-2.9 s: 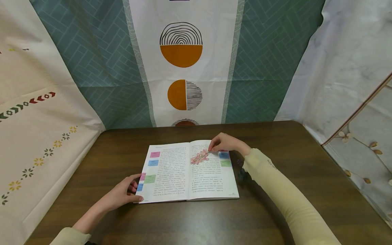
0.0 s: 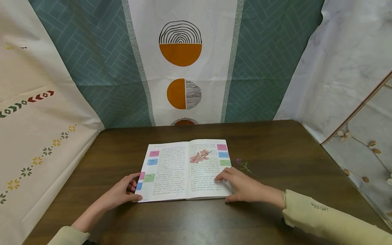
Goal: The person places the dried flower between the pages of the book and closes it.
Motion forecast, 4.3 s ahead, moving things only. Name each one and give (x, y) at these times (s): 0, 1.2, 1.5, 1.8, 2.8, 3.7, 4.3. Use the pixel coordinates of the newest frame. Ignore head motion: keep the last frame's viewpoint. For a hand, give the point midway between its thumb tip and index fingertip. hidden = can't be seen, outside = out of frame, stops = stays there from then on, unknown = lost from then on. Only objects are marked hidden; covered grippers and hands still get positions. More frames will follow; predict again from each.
right hand: (218, 192) (226, 176) (226, 163) (226, 155) (217, 144) (206, 140) (193, 137)

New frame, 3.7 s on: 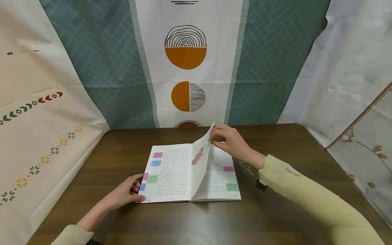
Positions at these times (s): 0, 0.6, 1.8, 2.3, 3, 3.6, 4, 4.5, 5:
right hand: (209, 142) (197, 139) (189, 139) (184, 139) (170, 142) (160, 147) (157, 149) (150, 154) (146, 161)

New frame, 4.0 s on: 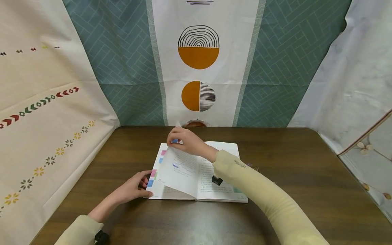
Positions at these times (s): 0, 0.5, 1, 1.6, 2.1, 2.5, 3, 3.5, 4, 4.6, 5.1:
right hand: (167, 147) (160, 151) (156, 158) (155, 163) (156, 165) (156, 166) (157, 166) (163, 159) (184, 147) (223, 148) (247, 157)

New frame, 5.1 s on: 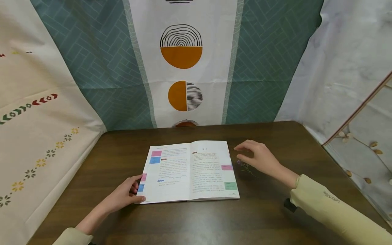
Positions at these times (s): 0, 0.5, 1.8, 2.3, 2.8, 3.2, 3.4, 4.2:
right hand: (235, 154) (248, 164) (255, 176) (258, 173) stops

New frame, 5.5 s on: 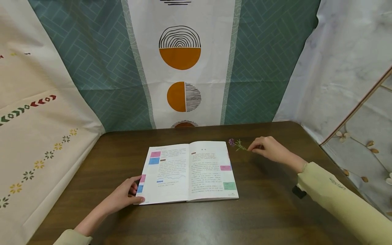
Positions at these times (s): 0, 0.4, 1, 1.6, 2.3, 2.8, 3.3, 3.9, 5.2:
purple dried flower with green stem: (238, 145) (229, 140) (214, 139) (205, 145) (200, 155) (201, 160) stops
right hand: (249, 152) (240, 146) (226, 146) (215, 152) (209, 163) (210, 167) (210, 169) (211, 169) (230, 170)

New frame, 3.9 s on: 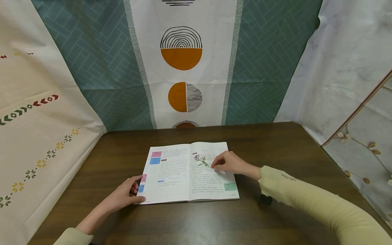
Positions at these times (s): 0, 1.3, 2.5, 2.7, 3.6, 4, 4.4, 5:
left hand: (143, 189) (142, 190) (142, 187) (142, 187) (141, 178) (143, 170) (147, 168) (153, 149)
right hand: (211, 169) (231, 170) (233, 184) stops

